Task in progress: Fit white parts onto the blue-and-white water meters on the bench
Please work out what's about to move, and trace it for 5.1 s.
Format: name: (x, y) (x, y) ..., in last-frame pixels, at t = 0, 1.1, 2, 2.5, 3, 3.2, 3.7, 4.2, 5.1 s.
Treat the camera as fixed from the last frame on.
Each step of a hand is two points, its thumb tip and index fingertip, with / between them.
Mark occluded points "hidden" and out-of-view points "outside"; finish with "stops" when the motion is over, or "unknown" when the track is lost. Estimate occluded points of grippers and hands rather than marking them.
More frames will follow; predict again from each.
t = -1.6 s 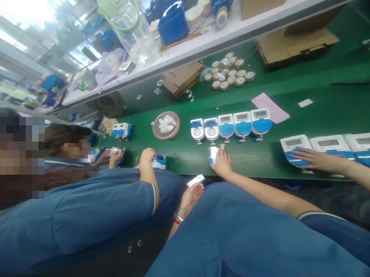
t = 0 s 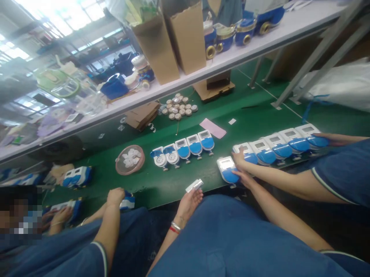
white label roll: (194, 186) (201, 192) (176, 196) (163, 185) (181, 179) (184, 176) (189, 185) (189, 190) (188, 191)
blue-and-white water meter: (127, 202) (127, 202) (127, 202) (182, 185) (195, 182) (197, 180) (194, 178) stops
left hand: (193, 189)/(200, 190) (200, 193)/(206, 194) (182, 200)/(181, 193) (175, 185)/(170, 185) (192, 182)/(188, 178) (196, 179)/(191, 176) (192, 192)/(197, 189) (194, 196)/(197, 189) (192, 196)/(197, 191)

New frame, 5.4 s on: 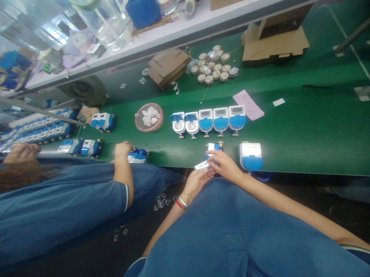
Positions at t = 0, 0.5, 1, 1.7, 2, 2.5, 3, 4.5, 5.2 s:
white label roll: (203, 165) (190, 166) (189, 165) (191, 164) (191, 164) (191, 164) (191, 165) (207, 149) (220, 147)
blue-and-white water meter: (213, 152) (213, 152) (213, 152) (213, 152) (213, 152) (213, 152) (213, 152) (219, 154) (231, 154)
left hand: (207, 170)/(211, 166) (193, 171)/(195, 169) (192, 169)/(194, 167) (193, 168)/(195, 166) (194, 169)/(196, 167) (194, 169)/(196, 167) (194, 169)/(196, 168) (221, 154)/(216, 150) (233, 157)/(227, 149)
right hand: (211, 164)/(207, 164) (217, 144)/(218, 146) (215, 146)/(217, 148) (214, 145)/(216, 147) (215, 145)/(216, 147) (214, 145)/(215, 147) (215, 146)/(215, 148) (255, 158)/(260, 154) (255, 158)/(256, 151)

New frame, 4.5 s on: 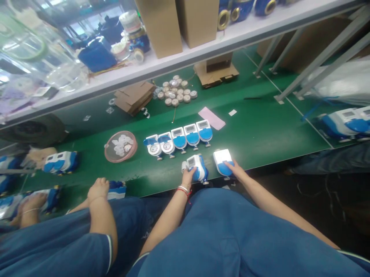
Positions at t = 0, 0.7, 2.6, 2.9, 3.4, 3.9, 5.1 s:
white label roll: (184, 166) (195, 161) (214, 172) (205, 174) (194, 180) (191, 181) (181, 186)
blue-and-white water meter: (197, 168) (206, 165) stops
left hand: (197, 168)/(193, 165) (208, 168)/(202, 162) unknown
right hand: (227, 163)/(231, 158) (226, 164)/(226, 157) (223, 171)/(220, 173) (216, 172)/(213, 175) (200, 177)/(197, 175) (196, 179)/(194, 178) (186, 184)/(184, 185)

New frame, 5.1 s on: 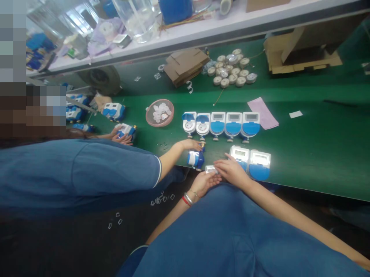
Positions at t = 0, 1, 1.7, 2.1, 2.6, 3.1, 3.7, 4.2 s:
white label roll: (212, 169) (198, 162) (196, 163) (193, 163) (183, 160) (174, 160) (175, 158) (177, 157)
left hand: (214, 173)/(218, 173) (201, 164)/(205, 165) (200, 165)/(203, 165) (198, 164)/(200, 162) (185, 164)/(187, 163) (176, 162)/(179, 162) (176, 161)/(179, 160) (178, 159)/(181, 159)
right hand: (218, 170)/(215, 169) (203, 161)/(202, 161) (200, 161)/(198, 162) (197, 162)/(195, 162) (197, 142)/(197, 144) (196, 145)/(197, 147) stops

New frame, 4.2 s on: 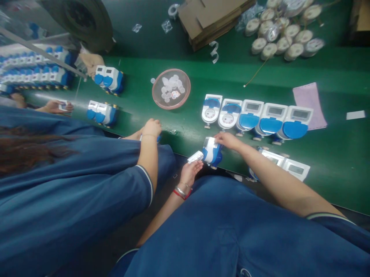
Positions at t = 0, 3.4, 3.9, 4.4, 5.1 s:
white label roll: (195, 157) hidden (256, 183) (253, 184) (255, 188)

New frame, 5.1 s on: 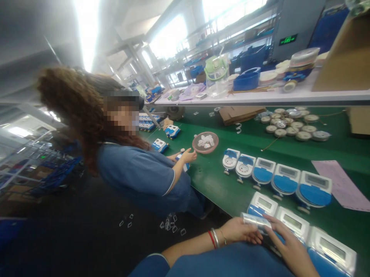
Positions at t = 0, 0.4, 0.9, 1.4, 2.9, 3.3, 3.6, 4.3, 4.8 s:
white label roll: (257, 222) (256, 222) (255, 217) (255, 214) (241, 207) (232, 199) (213, 194) (202, 181) (202, 181)
left hand: (257, 229)/(262, 235) (258, 229)/(262, 236) (254, 222)/(259, 229) (259, 225)/(262, 226) (242, 214)/(244, 212) (234, 206)/(237, 205) (214, 197)/(216, 197) (203, 183)/(205, 183) (203, 183)/(205, 183)
right hand: (267, 232)/(266, 232) (268, 232)/(266, 231) (270, 227)/(266, 224) (273, 222)/(269, 216) (252, 208)/(250, 206) (238, 200)/(236, 200) (226, 177)/(226, 180) (221, 175)/(221, 178) (221, 175)/(221, 177)

